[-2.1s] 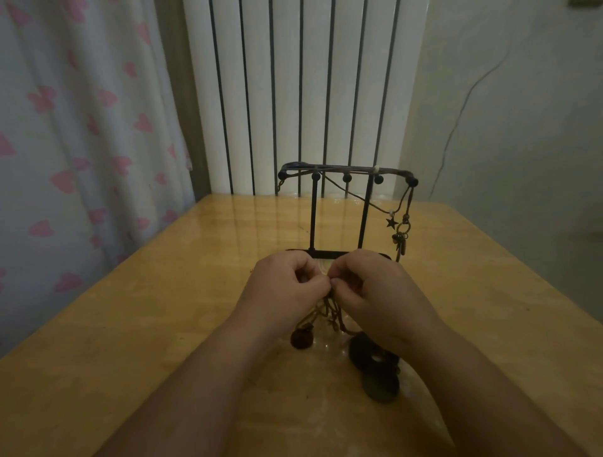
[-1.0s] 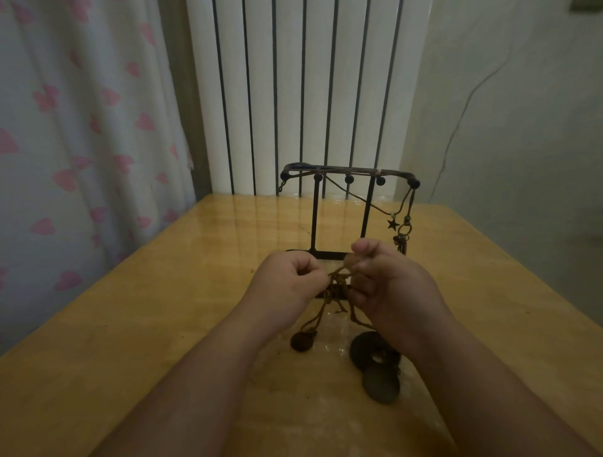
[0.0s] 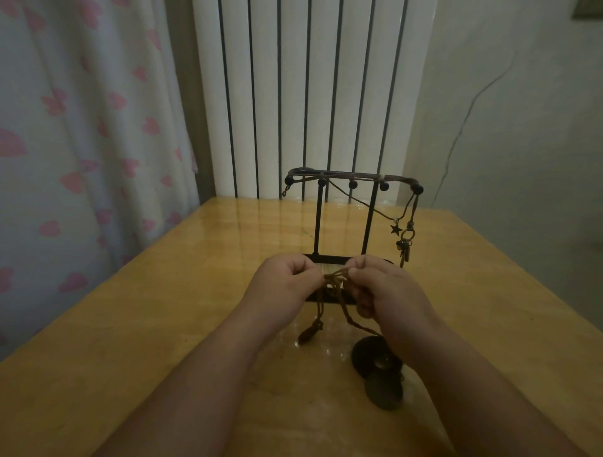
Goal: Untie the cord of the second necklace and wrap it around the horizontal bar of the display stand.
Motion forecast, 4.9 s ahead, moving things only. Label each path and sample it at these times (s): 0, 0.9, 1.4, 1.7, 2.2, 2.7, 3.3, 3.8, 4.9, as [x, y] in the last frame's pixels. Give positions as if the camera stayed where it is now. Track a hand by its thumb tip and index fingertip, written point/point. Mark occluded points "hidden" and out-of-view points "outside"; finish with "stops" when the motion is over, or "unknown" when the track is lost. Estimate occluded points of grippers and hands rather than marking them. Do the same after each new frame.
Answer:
brown cord necklace with dark disc pendants: [352, 324] [348, 332] [356, 326] [359, 327] [361, 328] [356, 328] [352, 332] [349, 336] [345, 339]
left hand: [324, 270]/[327, 285] [328, 275]/[337, 268] [325, 270]/[337, 274] [315, 270]/[326, 276] [312, 269]/[322, 270] [325, 269]/[326, 245] [327, 273]/[332, 244] [314, 266]/[325, 266] [330, 263]/[336, 275]
right hand: [348, 270]/[336, 277] [333, 283]/[329, 278] [329, 277]/[329, 272] [336, 278]/[329, 280] [336, 283]/[330, 287] [330, 275]/[325, 274] [333, 276]/[331, 282] [334, 271]/[326, 276] [330, 267]/[334, 269]

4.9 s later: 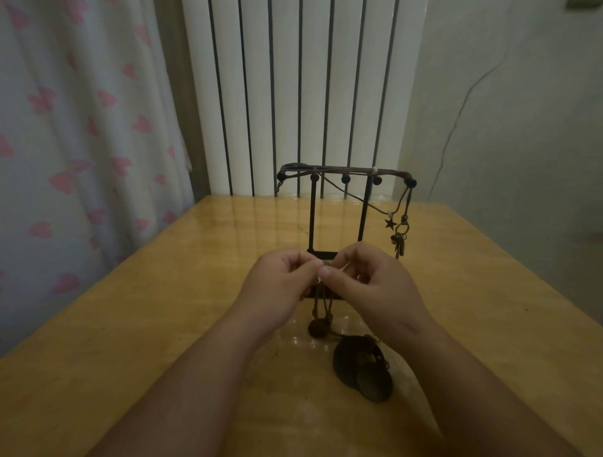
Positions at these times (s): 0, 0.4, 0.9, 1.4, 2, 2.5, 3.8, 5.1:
left hand: [323, 259]/[330, 271] [313, 259]/[321, 271] [316, 261]/[323, 273] [316, 265]/[322, 276] [310, 265]/[320, 276] [319, 266]/[323, 277] [325, 280]/[327, 263] [318, 269]/[327, 273]
right hand: [323, 262]/[327, 264] [353, 246]/[343, 247] [340, 253]/[332, 265] [341, 259]/[333, 266] [363, 255]/[350, 258] [334, 258]/[328, 270] [341, 262]/[332, 268] [311, 282]/[323, 282]

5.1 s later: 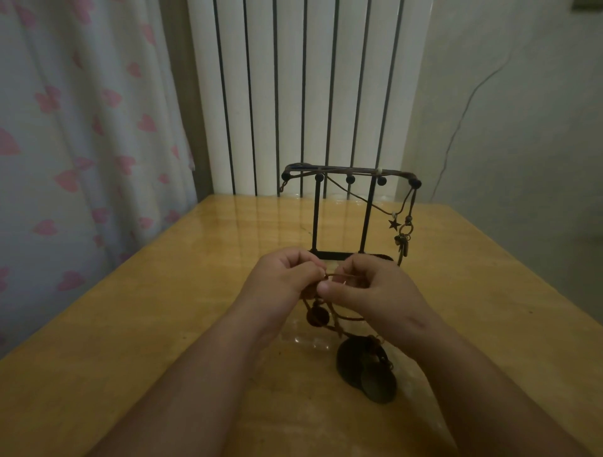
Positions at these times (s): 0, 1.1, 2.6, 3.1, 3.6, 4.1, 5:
left hand: [323, 269]/[331, 273] [319, 280]/[323, 257] [317, 283]/[326, 258] [324, 263]/[334, 269] [316, 272]/[322, 254] [316, 269]/[319, 244] [315, 265]/[328, 266]
right hand: [315, 282]/[327, 282] [340, 271]/[331, 279] [336, 264]/[333, 270] [340, 261]/[336, 269] [342, 263]/[331, 269] [325, 268]/[327, 274] [341, 256]/[337, 264]

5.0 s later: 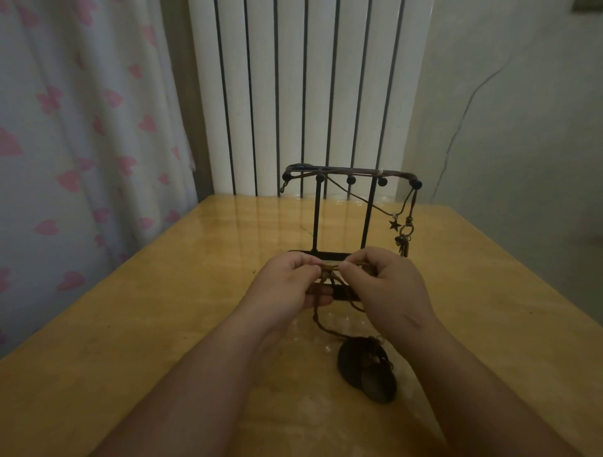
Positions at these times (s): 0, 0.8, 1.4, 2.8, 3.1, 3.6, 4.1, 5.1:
left hand: [316, 266]/[329, 267] [324, 259]/[334, 259] [325, 258]/[337, 256] [324, 252]/[330, 231] [328, 256]/[320, 229] [317, 255]/[329, 240] [314, 263]/[323, 230] [320, 273]/[322, 227]
right hand: [342, 257]/[338, 265] [332, 269]/[327, 267] [338, 263]/[332, 267] [340, 266]/[328, 250] [343, 258]/[339, 246] [358, 261]/[354, 264] [339, 271]/[332, 265] [387, 236]/[381, 227]

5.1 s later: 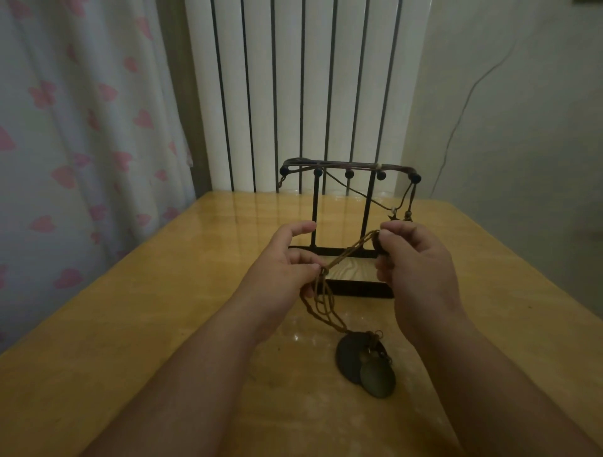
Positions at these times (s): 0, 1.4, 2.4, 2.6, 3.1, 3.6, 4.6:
left hand: [318, 268]/[320, 222] [315, 270]/[321, 224] [326, 264]/[312, 214] [325, 264]/[315, 212] [326, 278]/[326, 220] [325, 261]/[318, 218] [321, 266]/[325, 283]
right hand: [385, 230]/[380, 221] [361, 245]/[349, 228] [330, 263]/[322, 261] [331, 266]/[322, 265] [327, 265]/[331, 268] [335, 258]/[332, 264] [329, 266]/[328, 271]

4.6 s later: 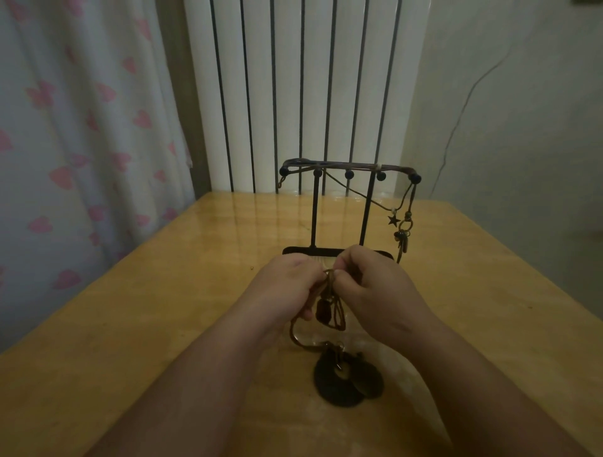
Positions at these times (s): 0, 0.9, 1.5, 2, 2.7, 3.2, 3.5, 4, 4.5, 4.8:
brown cord necklace with dark disc pendants: [335, 329] [333, 329] [333, 327] [339, 334] [334, 325] [342, 322] stops
left hand: [321, 267]/[325, 284] [318, 269]/[329, 273] [322, 268]/[332, 274] [329, 288]/[334, 295] [314, 267]/[323, 273] [317, 271]/[321, 260] [319, 273]/[331, 265] [320, 269]/[327, 260] [318, 270]/[329, 271] [320, 268]/[326, 265]
right hand: [329, 267]/[328, 272] [326, 267]/[324, 273] [333, 262]/[329, 265] [328, 277]/[329, 282] [332, 280]/[328, 275] [358, 255]/[353, 255] [352, 266]/[347, 266] [338, 266]/[331, 278] [337, 274]/[332, 273] [343, 271]/[332, 274]

